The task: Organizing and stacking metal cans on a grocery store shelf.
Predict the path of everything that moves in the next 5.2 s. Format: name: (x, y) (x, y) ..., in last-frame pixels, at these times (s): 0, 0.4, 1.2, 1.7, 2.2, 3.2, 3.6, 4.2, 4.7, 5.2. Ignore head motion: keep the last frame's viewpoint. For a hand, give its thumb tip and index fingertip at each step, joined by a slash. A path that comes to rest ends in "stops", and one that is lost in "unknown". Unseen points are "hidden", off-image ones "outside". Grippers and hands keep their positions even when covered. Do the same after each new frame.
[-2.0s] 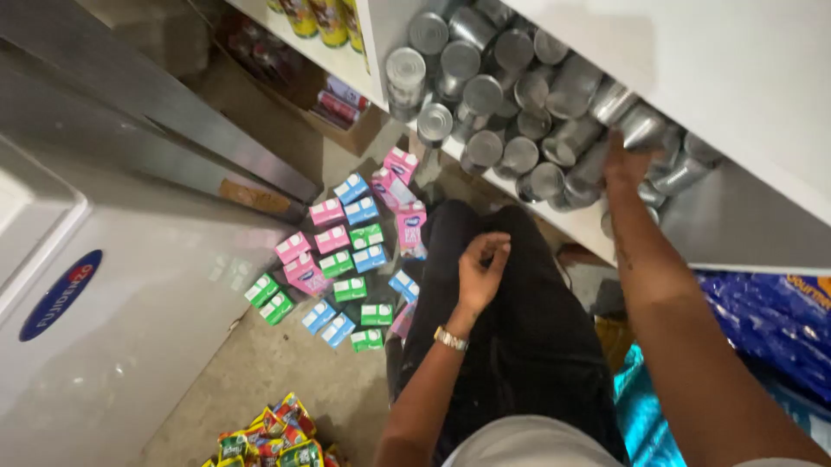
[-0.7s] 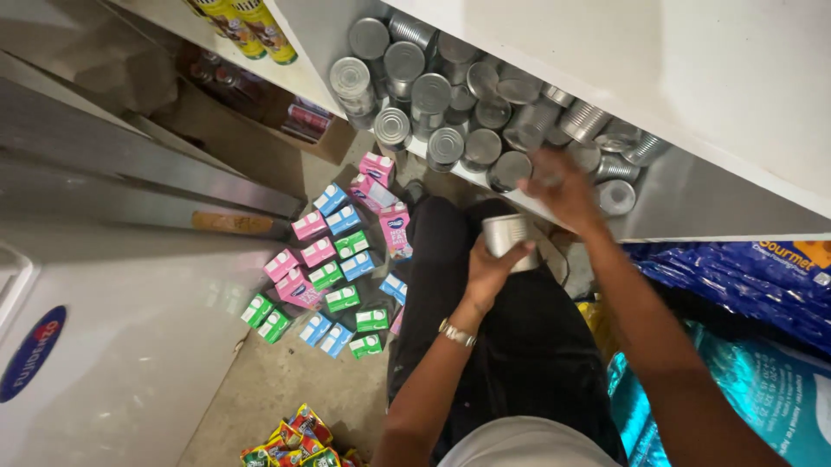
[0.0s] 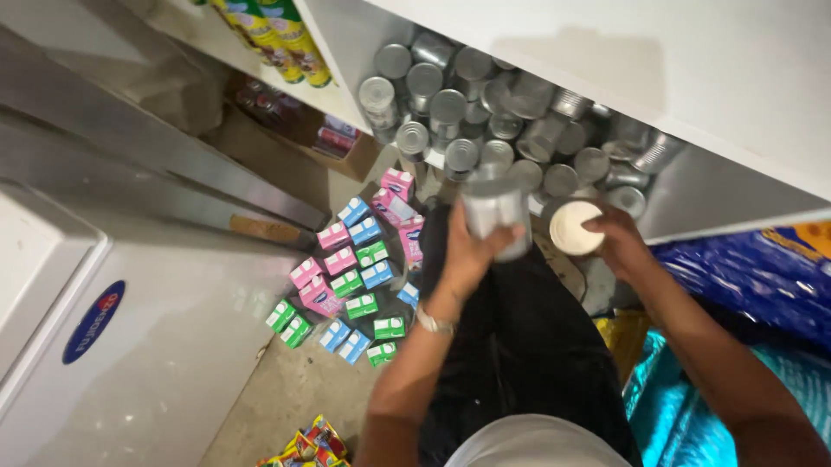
silver metal can: (495, 214) (628, 17) (620, 62) (623, 71) (623, 70) (736, 30) (742, 18) (733, 24) hidden hidden
silver metal can: (574, 226) (752, 119) (775, 102) outside hidden hidden hidden hidden hidden hidden
left hand: (519, 230)/(494, 190) (670, 67)/outside (660, 94)/(604, 24) (658, 100)/(604, 34) (660, 101)/(606, 33) (656, 91)/(613, 60) (650, 89)/(614, 65) (638, 84)/(608, 64) (623, 92)/(619, 77) (495, 243)/(498, 228)
right hand: (589, 226)/(576, 204) (693, 162)/outside (713, 135)/outside outside unknown

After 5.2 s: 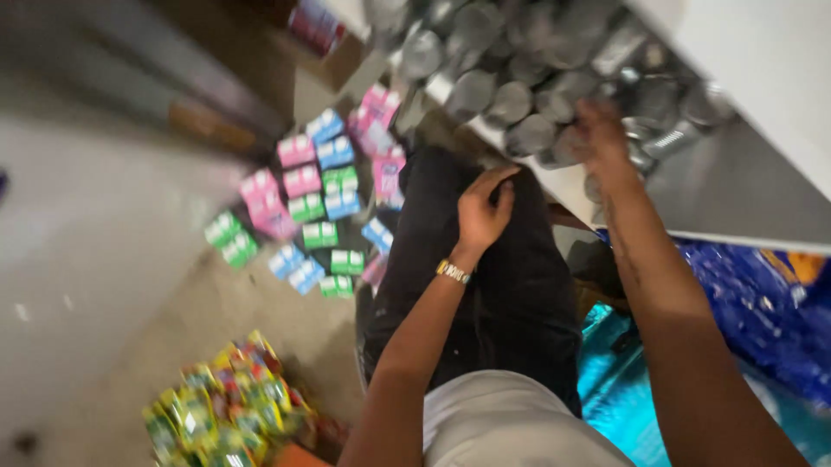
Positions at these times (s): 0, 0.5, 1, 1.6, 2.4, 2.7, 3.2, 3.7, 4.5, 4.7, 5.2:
silver metal can: hidden (635, 48) (674, 43) (645, 53) (592, 174) outside outside outside outside stops
silver metal can: hidden (559, 112) (559, 112) (578, 104) (504, 161) (723, 45) outside outside outside outside outside
left hand: (508, 185)/(516, 168) (510, 189)/(514, 171) (541, 156)/(537, 135) (592, 135)/(556, 88) (536, 199)/(512, 148) (714, 121)/outside (802, 65)/outside (816, 70)/outside (801, 85)/outside outside outside
right hand: (585, 103)/(587, 102) (653, 42)/(645, 33) (647, 49)/(652, 52) (624, 58)/(625, 65) (593, 212)/(597, 143) (734, 179)/outside outside outside outside (802, 112)/outside (824, 111)/outside

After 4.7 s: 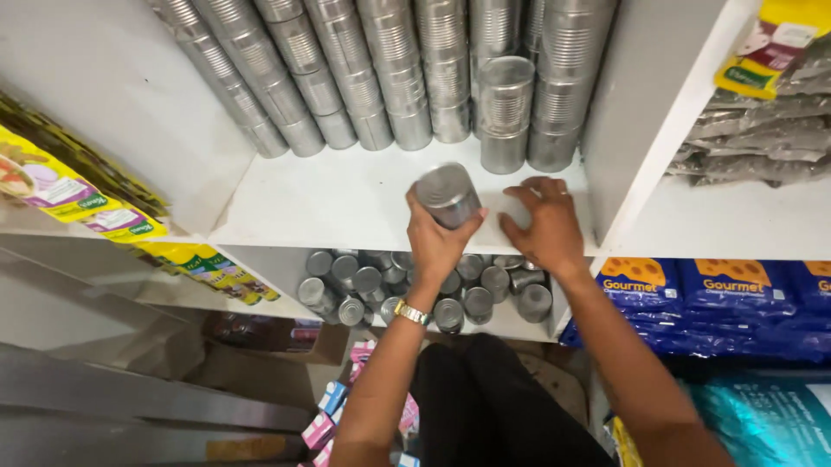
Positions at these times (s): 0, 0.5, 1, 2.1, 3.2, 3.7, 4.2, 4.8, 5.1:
silver metal can: (447, 196) (515, 22) (517, 30) hidden hidden hidden hidden hidden hidden
silver metal can: hidden hidden hidden hidden (388, 308) (393, 318) (400, 327) (394, 353) (351, 361)
silver metal can: hidden hidden hidden hidden (412, 276) (413, 279) (404, 278) (431, 298) (423, 309)
silver metal can: hidden hidden hidden hidden (405, 292) (401, 297) (393, 300) (396, 307) (356, 285)
left hand: (487, 209)/(429, 176) (550, 49)/outside (553, 61)/(504, 17) (425, 209)/(412, 197) (391, 315)/(365, 328) (387, 328)/(383, 327) (394, 341)/(404, 331) (388, 374)/(402, 344) (341, 397)/(351, 338)
right hand: (503, 218)/(510, 197) (511, 211)/(517, 195) (513, 212)/(517, 195) (506, 229)/(505, 221) (406, 307)/(413, 269) (403, 306)/(421, 268) (392, 307)/(408, 269) (407, 318)/(421, 288) (356, 305)/(377, 262)

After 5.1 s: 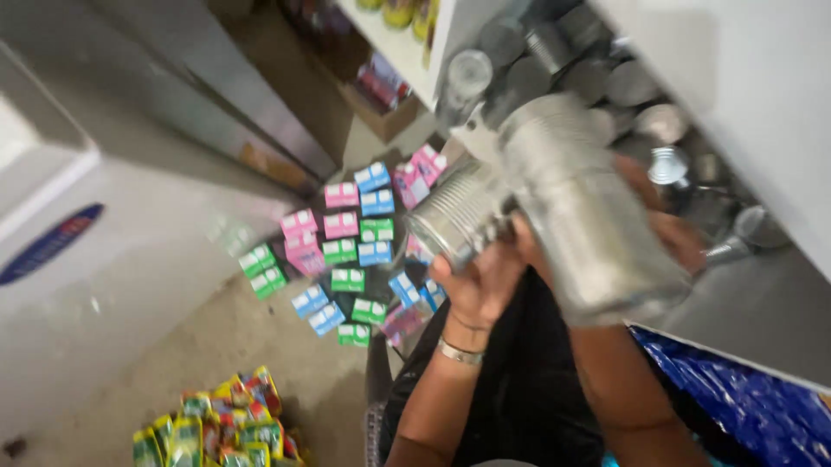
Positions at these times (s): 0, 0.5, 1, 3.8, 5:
silver metal can: (454, 218) (755, 87) outside (653, 37) (653, 37)
silver metal can: (608, 253) outside outside outside hidden
silver metal can: (552, 149) outside outside hidden hidden
left hand: (439, 258)/(485, 199) (796, 125)/(777, 113) outside outside (779, 124)/outside
right hand: (532, 172)/(603, 146) outside (807, 51)/outside outside outside

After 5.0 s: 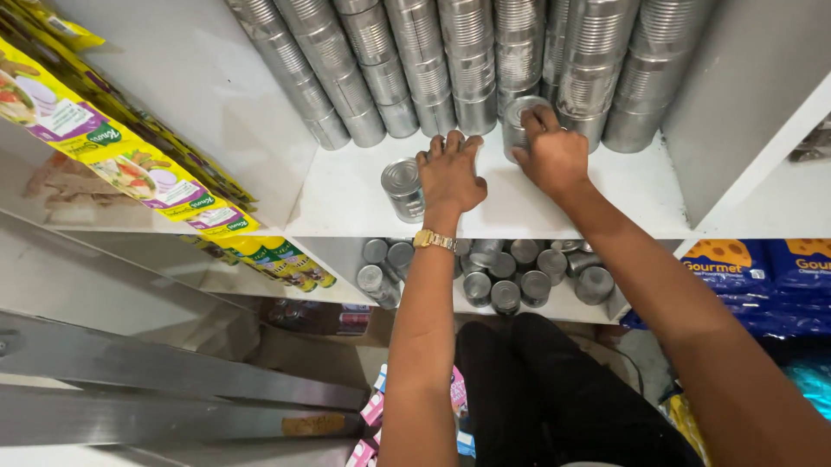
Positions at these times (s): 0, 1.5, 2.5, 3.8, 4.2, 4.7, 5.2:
silver metal can: (405, 189) (405, 189) (405, 189) (526, 29) (529, 48) hidden hidden
silver metal can: (525, 126) (531, 143) (527, 138) stops
left hand: (476, 183)/(476, 141) (558, 102)/(510, 62) (492, 137)/(448, 95) (558, 62)/(514, 34) (552, 65)/(512, 40) (485, 253)/(480, 242) (489, 297)/(476, 283)
right hand: (516, 155)/(525, 114) (550, 141)/(551, 132) (549, 140)/(555, 124) (542, 145)/(537, 134) (537, 146)/(532, 140) (515, 183)/(510, 184) (514, 285)/(519, 253)

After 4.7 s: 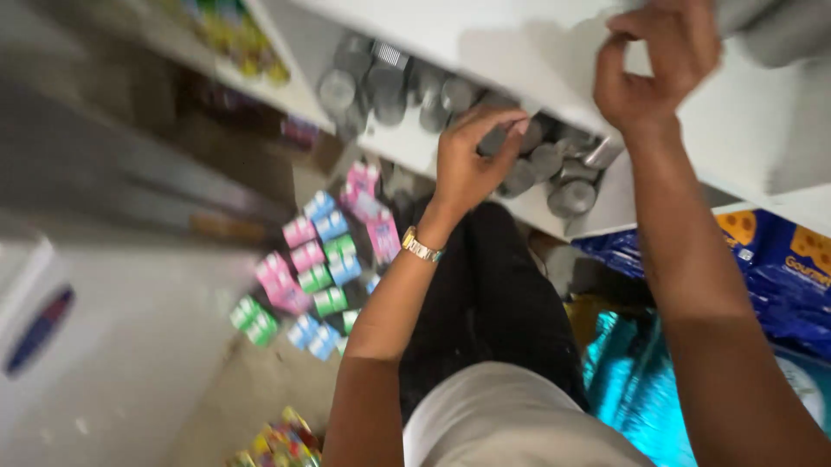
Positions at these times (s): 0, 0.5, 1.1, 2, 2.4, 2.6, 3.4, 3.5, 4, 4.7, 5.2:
silver metal can: hidden (460, 145) (451, 162) outside outside stops
silver metal can: hidden hidden hidden (496, 8) outside outside outside outside outside stops
silver metal can: hidden (529, 162) (497, 183) outside outside outside outside outside outside outside hidden
left hand: (517, 127)/(520, 108) (470, 177)/(463, 156) (463, 183)/(444, 143) outside (531, 11)/outside outside outside outside outside outside outside
right hand: (623, 35)/(620, 33) (502, 174)/(526, 140) (478, 194)/(503, 166) outside outside outside outside outside outside outside unknown

